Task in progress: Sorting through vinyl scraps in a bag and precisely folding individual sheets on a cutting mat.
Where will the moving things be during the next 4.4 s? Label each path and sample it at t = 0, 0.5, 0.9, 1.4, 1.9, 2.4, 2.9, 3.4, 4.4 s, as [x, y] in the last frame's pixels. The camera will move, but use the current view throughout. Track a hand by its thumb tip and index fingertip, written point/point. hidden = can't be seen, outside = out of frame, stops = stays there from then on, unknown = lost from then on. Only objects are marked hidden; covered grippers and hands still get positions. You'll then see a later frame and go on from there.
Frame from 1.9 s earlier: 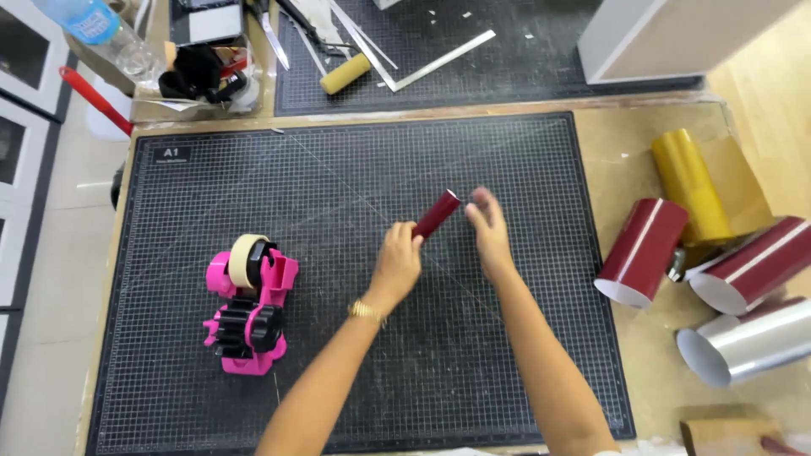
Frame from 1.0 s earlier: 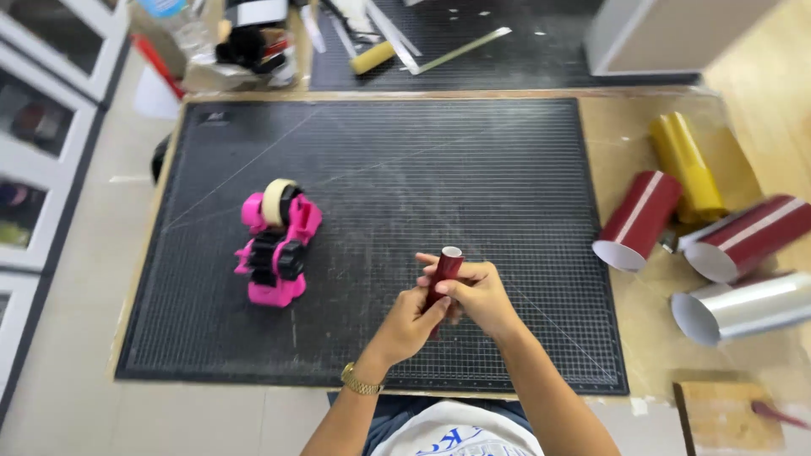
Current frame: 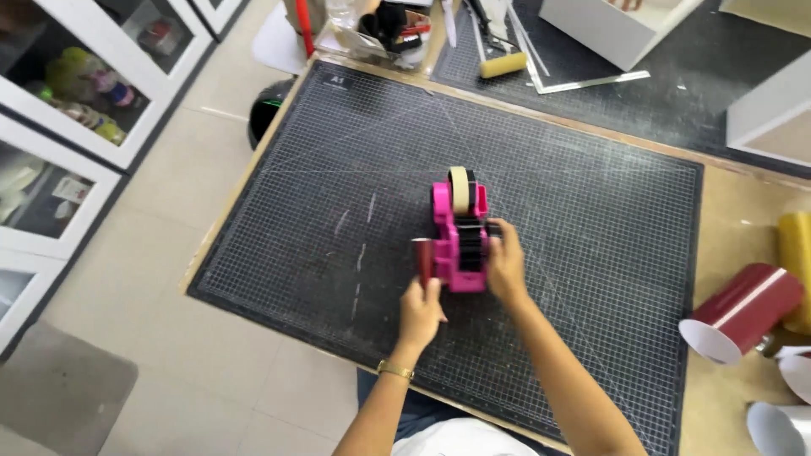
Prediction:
thin maroon vinyl roll: [424, 279] [445, 298] [449, 309] [473, 317] [498, 329] [502, 329] [500, 329] [506, 326] [514, 334]
pink tape dispenser: [460, 232] [496, 244] stops
small piece of masking tape: hidden [508, 272] [508, 277] [505, 317] [502, 338] [505, 336] [503, 336] [500, 333] [507, 342]
left hand: [432, 282]/[434, 285] [453, 298]/[460, 309] [463, 305]/[463, 327] [489, 329]/[492, 295] [514, 346]/[509, 290] [517, 342]/[509, 287] [510, 347]/[483, 281] [518, 342]/[487, 274] [530, 366]/[532, 299]
right hand: [493, 233]/[486, 221] [526, 218]/[526, 224] [515, 273]/[523, 268] [518, 321]/[517, 302] [506, 337]/[510, 309] [500, 337]/[515, 315] [485, 345]/[491, 315] [493, 325]/[495, 329] [518, 347]/[527, 346]

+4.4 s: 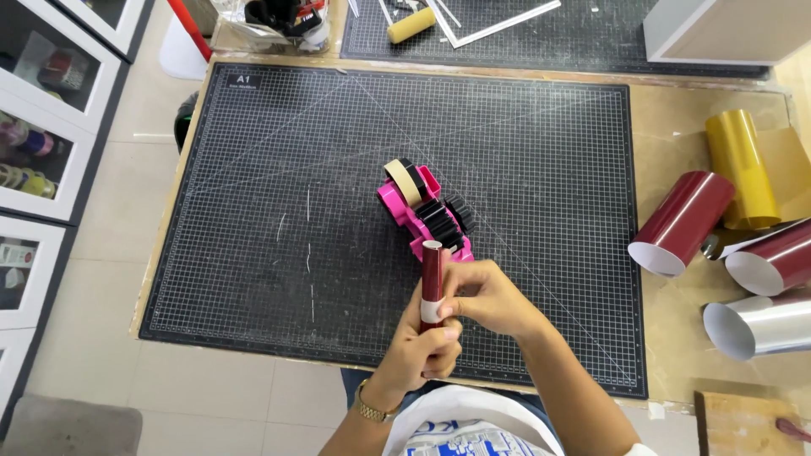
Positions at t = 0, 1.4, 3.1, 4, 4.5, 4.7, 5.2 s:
thin maroon vinyl roll: [432, 301] [578, 250] [543, 178] stops
curled maroon vinyl sheet: [682, 223] [682, 223] [680, 245] [496, 274] [513, 284] [505, 274] [493, 281]
small piece of masking tape: [431, 310] [578, 246] [542, 173] stops
left hand: [456, 328]/[449, 261] [508, 287]/[521, 283] unknown
right hand: [438, 313]/[450, 310] [586, 238]/[567, 235] [732, 276]/[740, 266] [538, 311]/[539, 290] [535, 314]/[532, 311] [501, 318]/[504, 301] [489, 320]/[490, 296]

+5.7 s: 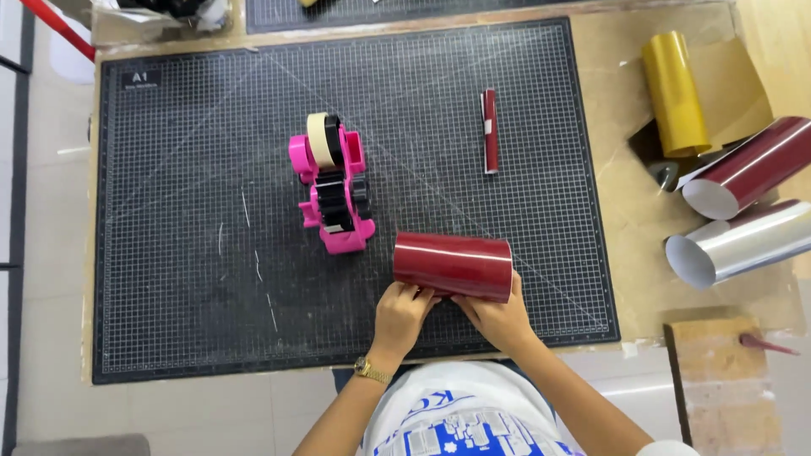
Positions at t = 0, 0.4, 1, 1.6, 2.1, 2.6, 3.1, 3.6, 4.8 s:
left hand: [436, 296]/[434, 287] [445, 308]/[445, 300] [442, 304]/[444, 295] [436, 308]/[435, 301] [432, 301]/[433, 297] [432, 290]/[431, 289] [437, 303]/[433, 295] [436, 285]/[432, 286] [429, 288]/[426, 293]
right hand: [451, 290]/[456, 283] [460, 303]/[460, 297] [458, 304]/[458, 303] [461, 305]/[459, 306] [462, 302]/[456, 296] [463, 288]/[456, 285] [462, 290]/[456, 285] [457, 292]/[454, 283] [456, 296]/[452, 289]

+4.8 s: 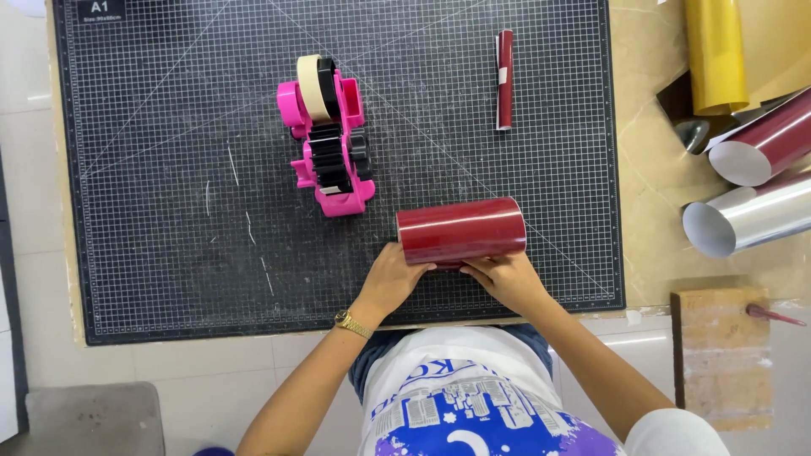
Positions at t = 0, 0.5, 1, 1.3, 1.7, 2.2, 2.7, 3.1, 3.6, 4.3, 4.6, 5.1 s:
left hand: [434, 258]/[430, 263] [435, 257]/[433, 263] [440, 264]/[436, 263] [442, 261]/[440, 259] [439, 261]/[438, 261] [439, 251]/[439, 254] [437, 260]/[434, 257] [439, 256]/[436, 255] [437, 253]/[434, 254] [441, 251]/[444, 251] [449, 261]/[451, 248] [460, 275]/[447, 246]
right hand: [461, 266]/[458, 258] [464, 265]/[458, 264] [462, 268]/[462, 263] [462, 268]/[462, 263] [464, 261]/[463, 259] [463, 254]/[462, 254] [467, 253]/[467, 255] [464, 258]/[464, 257] [464, 255]/[461, 250] [461, 248]/[459, 244] [462, 246]/[461, 249] [468, 244]/[469, 247]

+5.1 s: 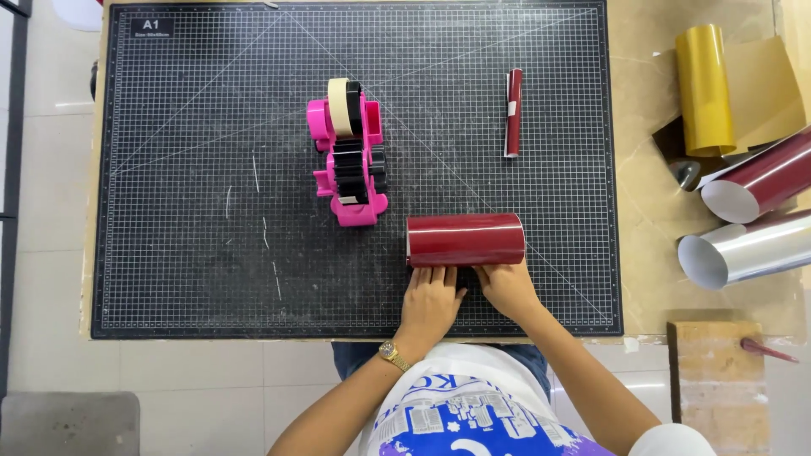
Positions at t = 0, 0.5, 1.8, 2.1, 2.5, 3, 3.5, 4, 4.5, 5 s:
curled maroon vinyl sheet: [465, 239] [465, 236] [465, 224] [466, 221] [464, 217] [464, 213] [463, 207] [461, 210] [458, 196] [458, 185]
left hand: [464, 291]/[454, 262] [461, 288]/[456, 259] [459, 249]/[456, 238] [460, 248]/[460, 234] [459, 243]/[457, 230] [446, 256]/[451, 228] [467, 265]/[448, 221] [462, 260]/[449, 217] [460, 240]/[449, 199] [458, 216]/[452, 179]
right hand: [473, 262]/[474, 265] [468, 259]/[471, 261] [468, 253]/[470, 246] [469, 249]/[471, 239] [469, 240]/[472, 231] [473, 234]/[471, 224] [473, 224]/[474, 217] [468, 256]/[464, 233] [466, 245]/[463, 219] [461, 226]/[463, 197]

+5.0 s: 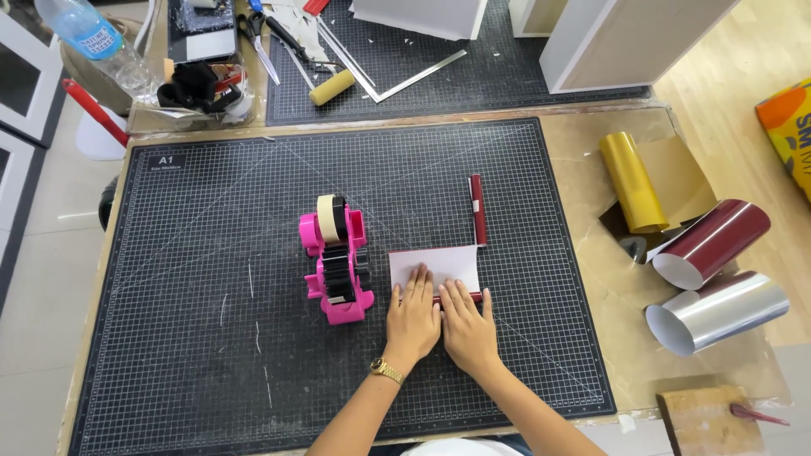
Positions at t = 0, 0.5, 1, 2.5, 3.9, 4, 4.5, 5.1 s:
curled maroon vinyl sheet: [435, 276] [435, 275] [434, 284] [435, 282] [426, 259] [426, 259] [432, 249] [463, 291]
left hand: [438, 303]/[429, 271] [438, 305]/[434, 281] [428, 314]/[432, 302] [428, 311]/[427, 284] [430, 284]/[428, 266] [428, 285]/[427, 266] [428, 256]/[427, 242] [455, 301]/[468, 307]
right hand: [442, 313]/[441, 286] [443, 313]/[437, 289] [443, 312]/[441, 300] [429, 299]/[442, 273] [428, 240]/[425, 214] [428, 235]/[426, 209] [439, 201]/[434, 189] [455, 274]/[443, 288]

